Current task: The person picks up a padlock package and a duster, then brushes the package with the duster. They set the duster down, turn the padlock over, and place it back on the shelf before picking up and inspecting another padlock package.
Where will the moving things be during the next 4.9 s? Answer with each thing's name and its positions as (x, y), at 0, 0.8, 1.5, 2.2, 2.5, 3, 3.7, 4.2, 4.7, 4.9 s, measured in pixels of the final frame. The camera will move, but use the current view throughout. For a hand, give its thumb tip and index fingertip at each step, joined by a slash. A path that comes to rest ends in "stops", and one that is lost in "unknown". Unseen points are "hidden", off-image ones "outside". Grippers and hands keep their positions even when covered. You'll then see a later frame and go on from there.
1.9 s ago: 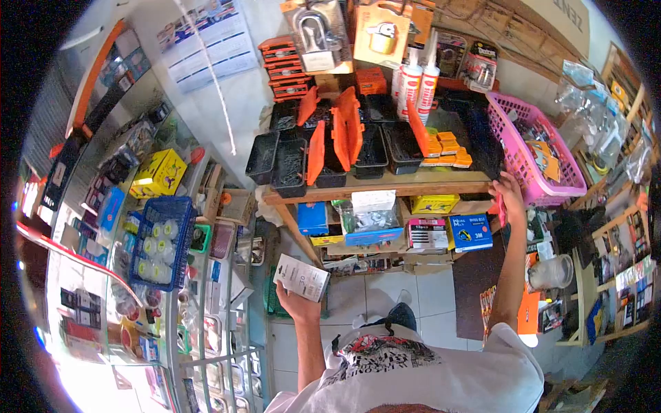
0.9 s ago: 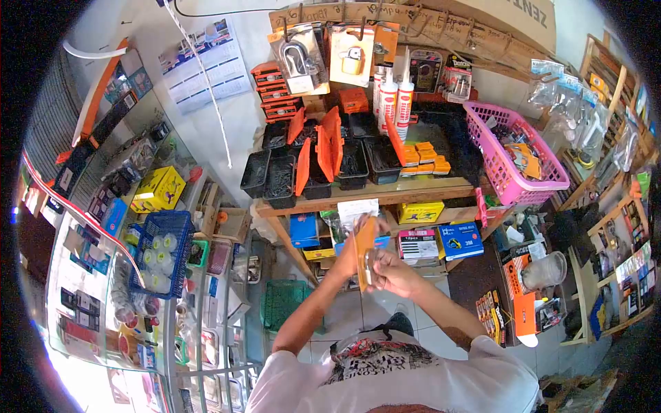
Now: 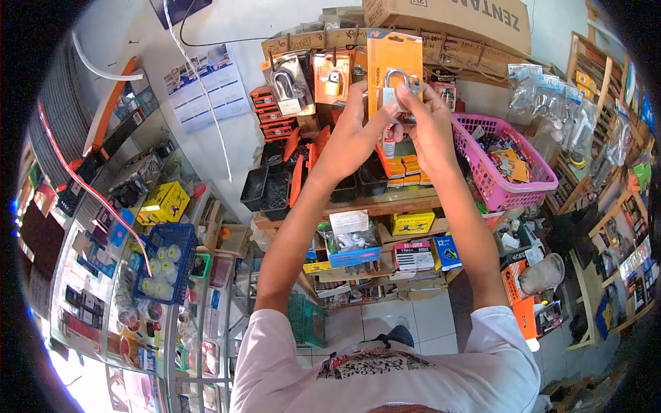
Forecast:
orange padlock package: (395, 77) (380, 93) (372, 82) (364, 79) stops
orange padlock package: (510, 164) (510, 164) (510, 164) (510, 164) (510, 164) (510, 164) (520, 162) (544, 181) (458, 249) (432, 243)
left hand: (392, 104)/(385, 88) (332, 92)/(344, 88) (322, 92)/(332, 87) (364, 100)/(357, 88) (395, 110)/(384, 87) (491, 231)/(492, 191) (514, 206)/(514, 180) (513, 201)/(507, 185) (449, 240)/(462, 243) (413, 234)/(438, 230)
right hand: (403, 87)/(399, 88) (385, 102)/(383, 104) (376, 88)/(375, 93) (393, 108)/(389, 103) (414, 114)/(405, 102) (517, 130)/(514, 130) (524, 162)/(525, 155) (549, 181)/(548, 175) (497, 219)/(491, 215) (487, 221)/(478, 223)

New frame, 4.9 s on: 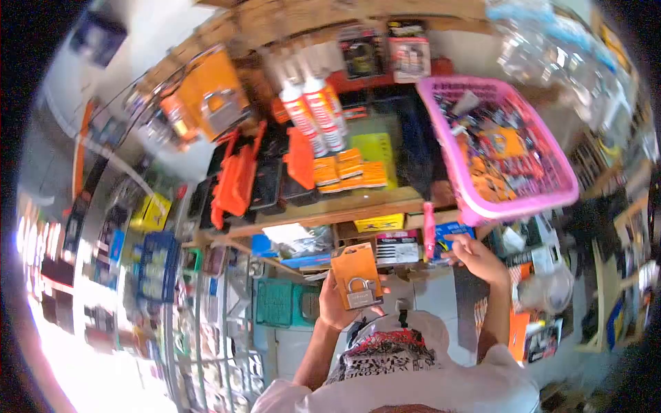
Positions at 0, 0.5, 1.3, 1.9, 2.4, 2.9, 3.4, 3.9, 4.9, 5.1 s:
orange padlock package: (357, 277) (302, 262) (256, 247) (208, 295) (200, 337) (197, 343) (196, 346) (202, 331) (238, 276) (235, 273)
black feather duster with pink handle: (415, 147) (413, 143) (300, 286) (268, 292) (252, 316) (256, 312) (261, 331) (256, 319) (268, 315) (251, 313)
left hand: (327, 268)/(369, 259) (267, 261)/(307, 242) (243, 263)/(263, 241) (190, 301)/(200, 279) (187, 346)/(194, 325) (186, 356)/(188, 334) (188, 361)/(190, 338) (189, 345)/(198, 321) (235, 291)/(246, 274) (228, 289)/(239, 271)
right hand: (454, 245)/(446, 241) (436, 200)/(420, 204) (350, 319)/(346, 305) (310, 325)/(302, 319) (288, 330)/(291, 331) (293, 330)/(297, 332) (295, 335)/(300, 336) (288, 330)/(294, 334) (309, 336)/(320, 344) (313, 366)/(304, 339)

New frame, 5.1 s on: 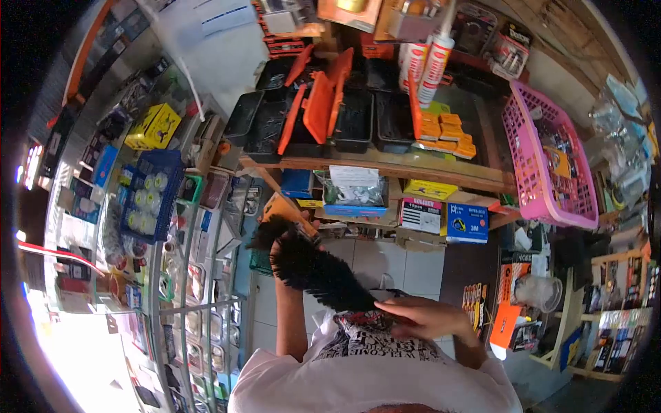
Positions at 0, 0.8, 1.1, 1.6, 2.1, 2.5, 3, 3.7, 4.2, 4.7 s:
orange padlock package: (287, 215) (306, 221) (305, 217) (367, 219) (424, 219) (433, 215) (450, 207) (440, 207) (464, 200) (452, 232)
black feather duster with pink handle: (315, 271) (331, 273) (335, 277) (383, 275) (415, 270) (442, 257) (439, 252) (445, 257) (457, 247) (466, 243)
left hand: (279, 236)/(295, 214) (288, 237)/(308, 215) (304, 236)/(306, 218) (362, 239)/(378, 217) (384, 217)/(433, 204) (413, 217)/(441, 207) (425, 214)/(451, 211) (424, 214)/(443, 198) (454, 206)/(469, 203) (447, 211)/(466, 205)
right hand: (394, 335)/(378, 303) (582, 399)/(604, 348) (564, 406)/(581, 359) (421, 317)/(418, 296) (456, 308)/(454, 291) (467, 304)/(465, 290) (469, 291)/(466, 278) (479, 286)/(477, 274) (485, 285)/(483, 275) (486, 288)/(484, 279)

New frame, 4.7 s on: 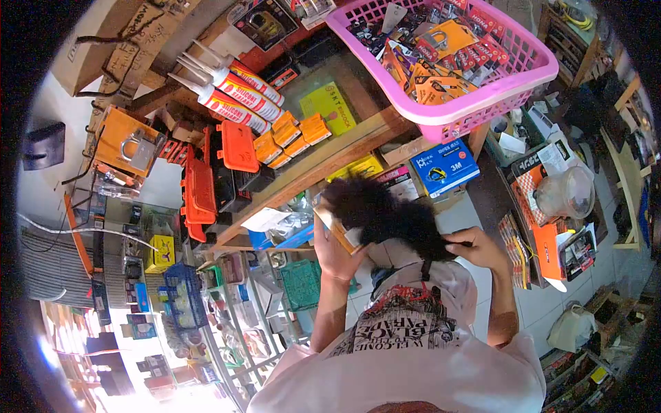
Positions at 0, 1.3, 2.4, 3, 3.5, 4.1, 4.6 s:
orange padlock package: (337, 225) (342, 212) (326, 225) (312, 234) (310, 233) (299, 226) (299, 226)
black feather duster with pink handle: (388, 215) (364, 255) (345, 271) (352, 226) (363, 235) (360, 234) (356, 249)
left hand: (315, 211)/(339, 188) (320, 222)/(350, 202) (300, 237)/(323, 205) (298, 237)/(318, 208) (296, 237)/(314, 210) (292, 231)/(308, 201) (296, 245)/(300, 225)
right hand: (448, 250)/(442, 239) (429, 263)/(418, 250) (410, 275)/(403, 264) (404, 276)/(398, 267) (421, 270)/(414, 259) (417, 268)/(412, 258) (418, 278)/(416, 276)

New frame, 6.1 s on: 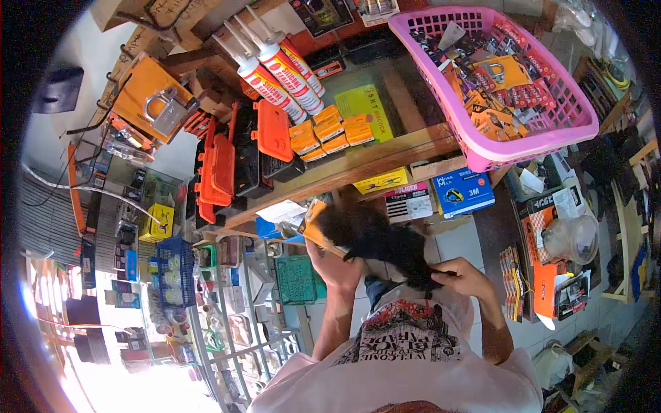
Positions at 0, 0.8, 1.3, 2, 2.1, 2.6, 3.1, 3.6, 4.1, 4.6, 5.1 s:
orange padlock package: (323, 227) (343, 212) (320, 208) (328, 228) (324, 234) (323, 232) (332, 230) (329, 231) (328, 231) (327, 226) (332, 225)
black feather duster with pink handle: (379, 241) (373, 264) (374, 239) (371, 274) (383, 228) (379, 234) (366, 283) (368, 277) (369, 279) (371, 270) (372, 269)
left hand: (306, 235)/(331, 210) (324, 220)/(345, 198) (311, 221)/(327, 192) (304, 243)/(328, 213) (299, 242)/(322, 213) (308, 243)/(325, 214) (306, 240)/(331, 213) (299, 243)/(325, 215) (300, 242)/(326, 215) (302, 239)/(329, 212) (312, 237)/(335, 213)
right hand: (433, 280)/(426, 272) (437, 273)/(430, 265) (434, 267)/(430, 259) (434, 282)/(428, 272) (434, 273)/(430, 263) (433, 277)/(430, 271) (427, 291)/(420, 280) (430, 281)/(425, 272) stops

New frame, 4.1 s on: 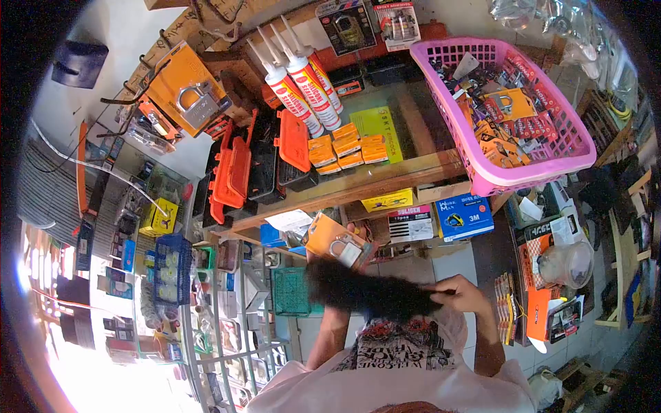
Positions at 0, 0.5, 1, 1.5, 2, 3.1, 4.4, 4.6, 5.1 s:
orange padlock package: (337, 242) (338, 237) (340, 237) (341, 242) (339, 251) (322, 268) (329, 253) stops
black feather duster with pink handle: (372, 291) (374, 283) (375, 282) (374, 291) (402, 217) (363, 156) (350, 135) (392, 91) (406, 99)
left hand: (308, 250)/(336, 227) (313, 247)/(341, 224) (321, 247)/(344, 226) (321, 249)/(343, 229) (307, 258)/(336, 233) (295, 272)/(319, 248) (303, 257)/(330, 235) (301, 256)/(330, 232) (297, 258)/(325, 235)
right hand: (432, 295)/(427, 286) (432, 296)/(425, 285) (434, 293)/(428, 284) (436, 296)/(430, 288) (458, 262)/(453, 249) (433, 198)/(425, 180) (419, 173)/(414, 153) (416, 152)/(420, 131) (426, 164)/(418, 130)

